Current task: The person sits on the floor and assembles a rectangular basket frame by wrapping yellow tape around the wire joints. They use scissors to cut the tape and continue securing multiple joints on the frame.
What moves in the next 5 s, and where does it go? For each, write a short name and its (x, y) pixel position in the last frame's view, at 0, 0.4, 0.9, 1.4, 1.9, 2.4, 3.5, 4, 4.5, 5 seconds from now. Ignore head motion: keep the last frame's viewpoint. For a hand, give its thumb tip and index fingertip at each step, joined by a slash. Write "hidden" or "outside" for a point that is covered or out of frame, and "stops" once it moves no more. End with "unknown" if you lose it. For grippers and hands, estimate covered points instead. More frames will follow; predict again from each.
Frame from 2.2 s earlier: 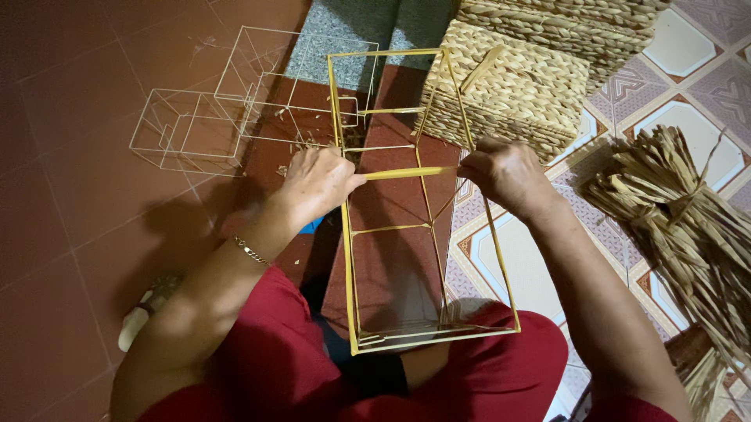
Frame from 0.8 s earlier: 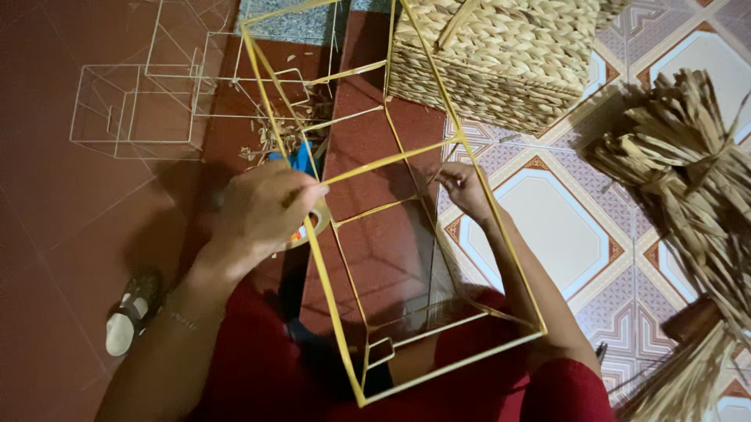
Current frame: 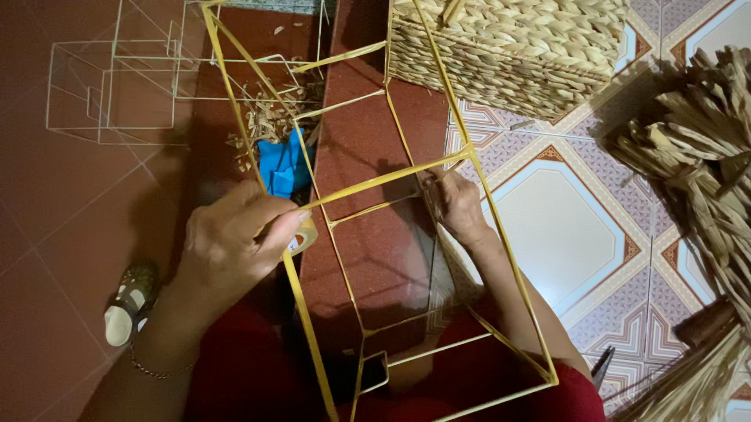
yellow-taped wire basket frame: (375, 199) (376, 198) (375, 199) (382, 195) (386, 213) (387, 215) (387, 192) (384, 180) (386, 189) (386, 189)
roll of yellow tape: (293, 232) (294, 231) (294, 233) (294, 235) (278, 250) (273, 246) (285, 216) (267, 225) (258, 230) (263, 237)
black-handled scissors: (601, 369) (601, 369) (601, 369) (601, 369) (601, 369) (584, 418) outside outside outside (231, 412)
left hand: (298, 221)/(296, 214) (299, 217)/(291, 214) (303, 219)/(289, 215) (297, 213)/(294, 209) (297, 188)/(278, 197) (298, 178)/(285, 180) (287, 193)/(270, 139) (302, 187)/(287, 189) (282, 198)/(282, 191) (284, 205)/(283, 201)
right hand: (427, 183)/(429, 170) (428, 190)/(428, 171) (421, 187)/(422, 174) (427, 195)/(428, 170) (566, 266)/(563, 259) (566, 382)/(583, 386) outside/(628, 406) outside/(448, 367) (352, 387)/(340, 336) (302, 303)/(343, 350)

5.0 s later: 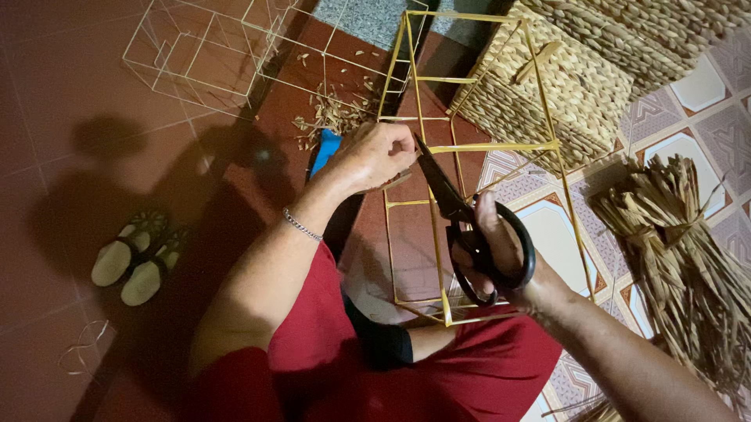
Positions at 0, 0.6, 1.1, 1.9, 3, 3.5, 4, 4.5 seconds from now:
roll of yellow tape: (381, 178) (382, 184) (370, 184) (481, 377) (528, 381) (549, 358) (548, 353) (512, 377)
black-handled scissors: (467, 223) (468, 226) (466, 218) (554, 392) (581, 416) stops
left hand: (412, 156)/(406, 155) (410, 161)/(403, 160) (399, 164)/(395, 164) (491, 370)/(494, 370) (545, 403)/(559, 371) (544, 379)/(557, 343) (550, 364)/(558, 339) (514, 388)/(520, 361)
right hand: (488, 188)/(464, 252) (481, 192)/(434, 204) (486, 194)/(460, 243) (540, 394)/(574, 395) (543, 371)/(547, 370) (579, 316)/(583, 320) (569, 300)/(586, 302) (571, 298)/(586, 302)

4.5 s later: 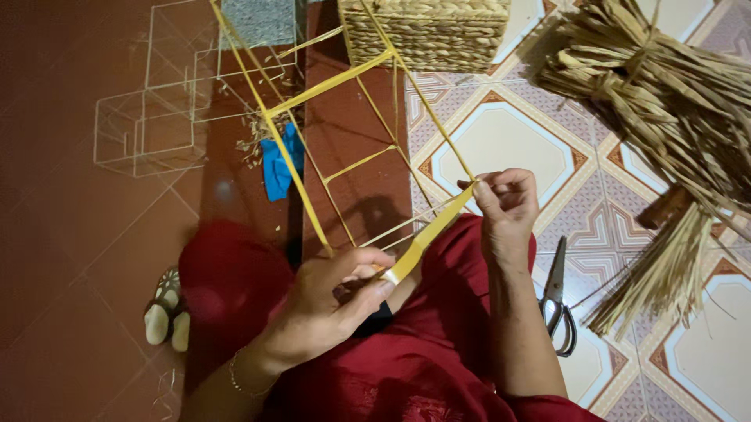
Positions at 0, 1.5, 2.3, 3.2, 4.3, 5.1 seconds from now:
left hand: (386, 288)/(387, 261) (329, 276)/(327, 265) (361, 253)/(357, 246) (368, 249)/(358, 250) (371, 247)/(358, 250) (358, 239)/(357, 228)
right hand: (479, 185)/(496, 181) (476, 202)/(465, 193) (486, 183)/(513, 162) (451, 190)/(438, 184) (402, 216)/(394, 211) (378, 236)/(374, 214)

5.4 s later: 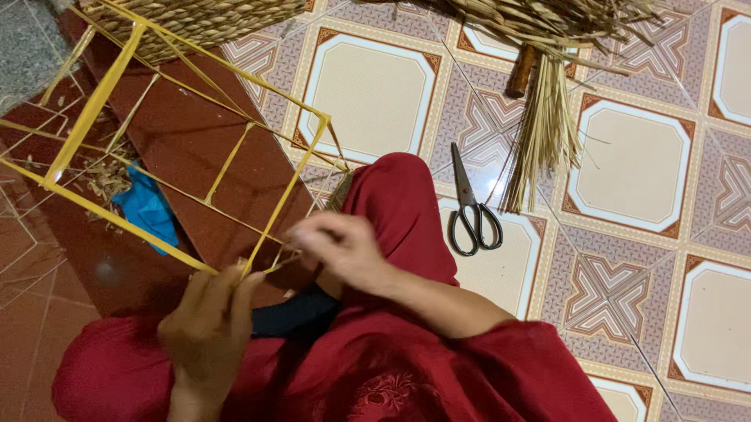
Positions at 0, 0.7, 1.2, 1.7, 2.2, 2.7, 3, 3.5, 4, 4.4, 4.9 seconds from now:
yellow-taped wire basket frame: (162, 138) (155, 138) (152, 140) (152, 140) (152, 140) (152, 140) (152, 140) (146, 139) (124, 184) (125, 216) (93, 241)
roll of yellow tape: hidden (234, 302) (234, 292) (229, 316) (232, 313) (250, 321) (277, 305) (281, 284) (224, 354) (172, 381) outside
black-handled scissors: (469, 205) (473, 205) (475, 209) (387, 291) (333, 302) (322, 329) (450, 203) (463, 217) (435, 255) (335, 390) (335, 390)
left hand: (253, 272)/(242, 269) (248, 289)/(203, 254) (254, 275)/(241, 271) (240, 299)/(235, 294) (244, 298)/(238, 292) (265, 307)/(263, 299) (285, 298)/(281, 297) (288, 279)/(283, 276) (232, 349)/(224, 353) (190, 366)/(176, 367) outside
right hand: (303, 235)/(292, 236) (472, 234)/(488, 214) (480, 216)/(466, 203) (401, 305)/(382, 274) (359, 308)/(335, 268) (367, 329)/(341, 286) (453, 211)/(464, 184) (467, 222)/(475, 196) (362, 273)/(351, 224) (340, 271)/(345, 272) (270, 321)/(273, 332)

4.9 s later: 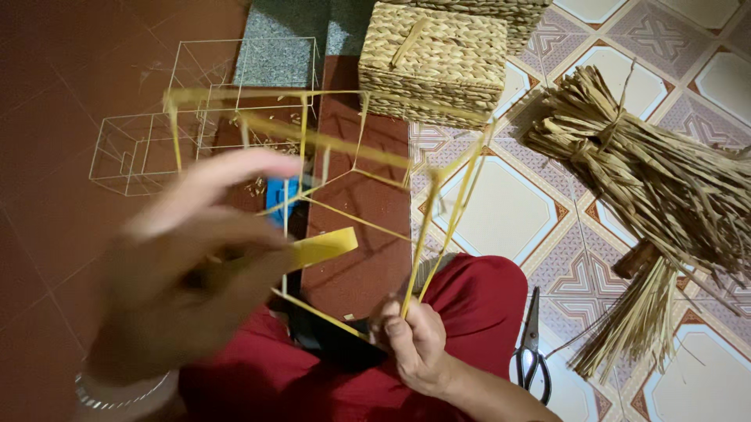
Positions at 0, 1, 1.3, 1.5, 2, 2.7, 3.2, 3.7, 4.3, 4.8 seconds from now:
yellow-taped wire basket frame: (340, 193) (443, 112) stops
roll of yellow tape: (246, 264) (355, 230) (368, 229) (363, 226) (345, 185) (323, 132) (335, 129) (328, 125) stops
left hand: (283, 257)/(269, 246) (367, 212)/(372, 210) (379, 227)/(385, 213) (376, 226)/(383, 211) (326, 217)/(347, 159) (373, 96)/(350, 97) (383, 93)/(362, 98) (371, 93)/(396, 85) (381, 85)/(371, 77) (382, 94)/(372, 77)
right hand: (392, 315)/(383, 326) (483, 232)/(484, 234) (399, 231)/(407, 209) (399, 222)/(406, 211) (443, 109)/(452, 112) (519, 28)/(529, 29) (510, 42)/(519, 37) (508, 47)/(509, 41) (503, 49)/(506, 45) (504, 52)/(506, 46)

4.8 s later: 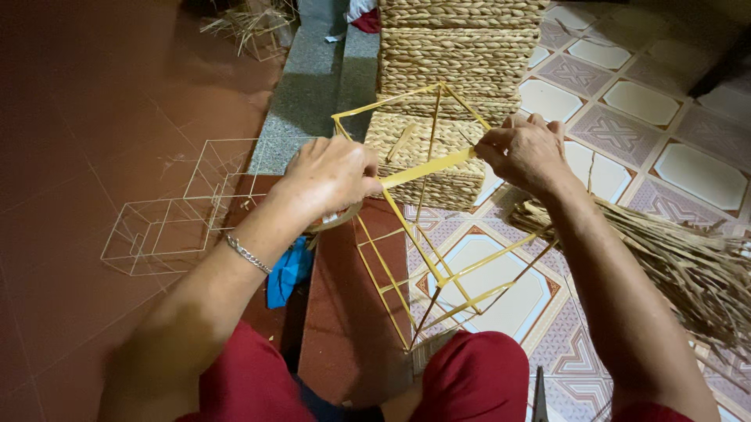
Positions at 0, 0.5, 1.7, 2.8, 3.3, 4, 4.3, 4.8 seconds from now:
yellow-taped wire basket frame: (432, 209) (432, 210) (435, 207) (431, 206) (439, 194) stops
roll of yellow tape: (331, 215) (335, 226) (349, 226) (358, 233) (367, 230) (377, 234) (381, 232) (385, 224)
black-handled scissors: (540, 403) (540, 403) (540, 403) (540, 403) (540, 403) outside (563, 416) (447, 272)
left hand: (380, 190)/(371, 177) (373, 188)/(389, 187) (392, 183)/(386, 189) (393, 183)/(385, 188) (394, 178)/(394, 181) (381, 209)/(382, 198) (386, 204)/(389, 197) (387, 205)/(388, 205)
right hand: (478, 155)/(479, 150) (473, 153)/(470, 142) (445, 164)/(455, 164) (468, 157)/(466, 138) (591, 310)/(589, 306) outside (546, 420)/(573, 400) (502, 323)/(515, 271)

